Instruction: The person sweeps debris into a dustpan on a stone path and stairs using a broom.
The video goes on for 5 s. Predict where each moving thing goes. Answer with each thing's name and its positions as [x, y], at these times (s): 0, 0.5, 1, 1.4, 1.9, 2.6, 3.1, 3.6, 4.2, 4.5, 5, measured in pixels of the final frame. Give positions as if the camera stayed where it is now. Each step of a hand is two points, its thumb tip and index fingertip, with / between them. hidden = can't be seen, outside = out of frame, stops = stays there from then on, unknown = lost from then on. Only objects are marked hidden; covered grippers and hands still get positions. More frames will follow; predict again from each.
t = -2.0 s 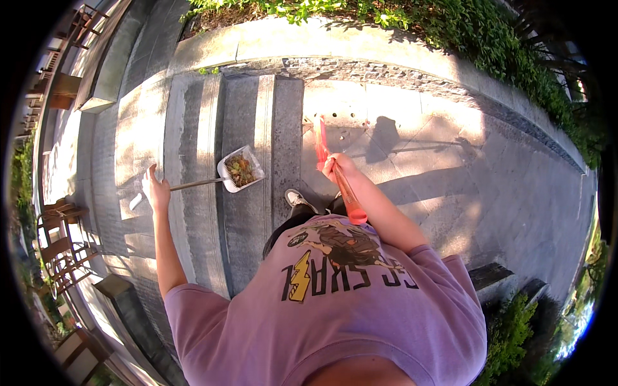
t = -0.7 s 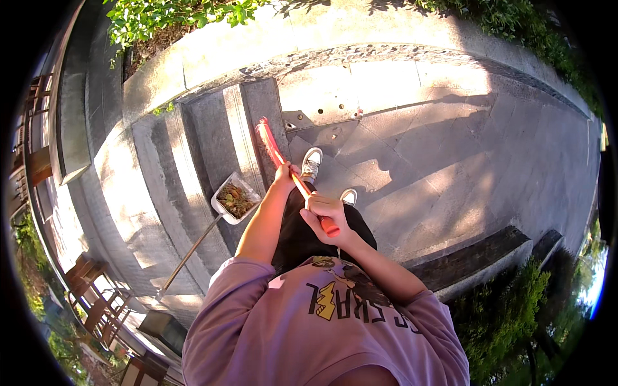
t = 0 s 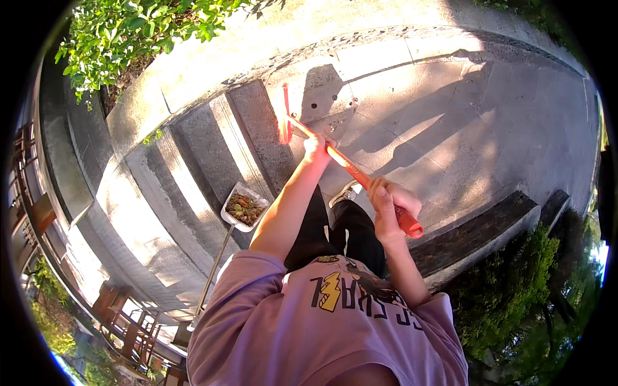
red broom: [319, 143] [292, 107] [307, 126] [348, 124] [347, 147] [358, 175] [394, 184] [361, 167] [359, 170] [418, 180] [390, 160]
left hand: [324, 134]/[323, 135] [289, 106]/[288, 108] [297, 122]/[296, 122] [341, 118]/[342, 120] [327, 135]/[328, 139] [335, 159]/[335, 159] [376, 174]/[370, 171] [338, 153]/[337, 153] [335, 151]/[334, 152] [396, 165]/[396, 169] [366, 140]/[366, 143]
right hand: [379, 187]/[385, 205] [322, 106]/[331, 121] [353, 148]/[367, 161] [401, 158]/[399, 175] [398, 197]/[399, 210] [433, 206]/[431, 218] [460, 231]/[453, 240] [420, 202]/[418, 215] [424, 206]/[418, 220] [465, 238]/[458, 246] [432, 198]/[435, 208]

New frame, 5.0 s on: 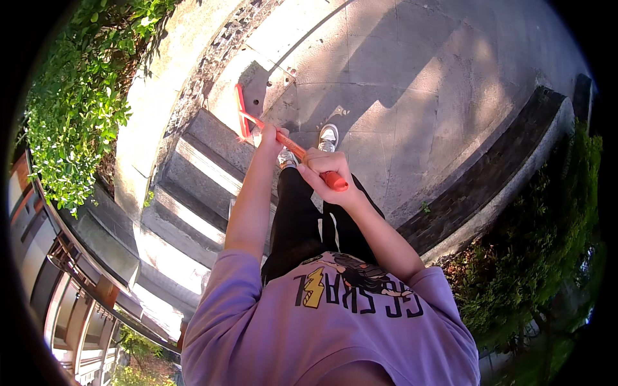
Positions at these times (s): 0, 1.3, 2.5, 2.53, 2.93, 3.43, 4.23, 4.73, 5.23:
red broom: [280, 138] [368, 52] [397, 10] [414, 15] outside outside outside outside hidden
left hand: [279, 120]/[278, 124] [357, 60]/[354, 63] [371, 19]/[369, 19] [387, 25]/[384, 25] outside outside outside outside outside
right hand: [308, 170]/[324, 179] [428, 78]/[433, 116] [446, 12]/[458, 26] [464, 19]/[475, 35] outside unknown

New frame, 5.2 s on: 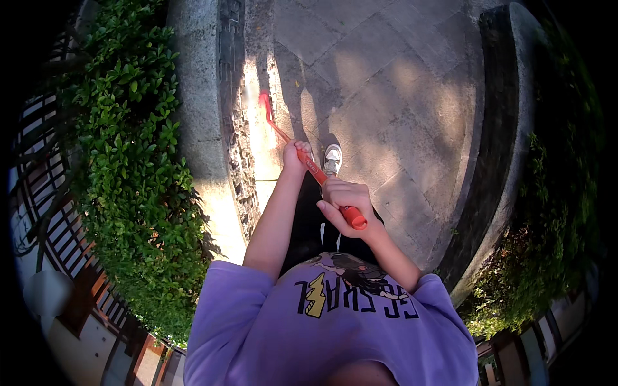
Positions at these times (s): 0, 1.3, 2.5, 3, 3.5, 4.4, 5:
red broom: [302, 155] [322, 73] [289, 70] [266, 93] [317, 37] [287, 4] [263, 12]
left hand: [295, 137]/[294, 142] [339, 79]/[335, 81] [296, 80]/[295, 82] [268, 107]/[268, 109] [318, 55]/[320, 55] [280, 26]/[282, 27] [261, 22]/[263, 22]
right hand: [323, 201]/[343, 209] [322, 80]/[348, 91] [286, 63]/[306, 60] [266, 69]/[286, 62] outside/[386, 14] outside outside

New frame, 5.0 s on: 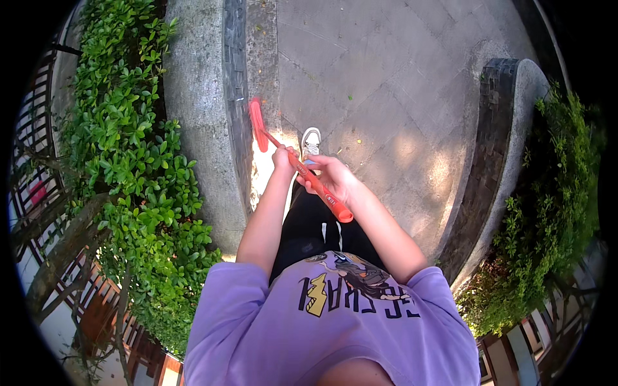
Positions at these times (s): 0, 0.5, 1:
red broom: [293, 159] [337, 135] [285, 110]
left hand: [283, 144]/[286, 145] [333, 126]/[335, 125] [282, 103]/[281, 101]
right hand: [309, 158]/[305, 166] [356, 145]/[350, 143] [294, 111]/[288, 109]

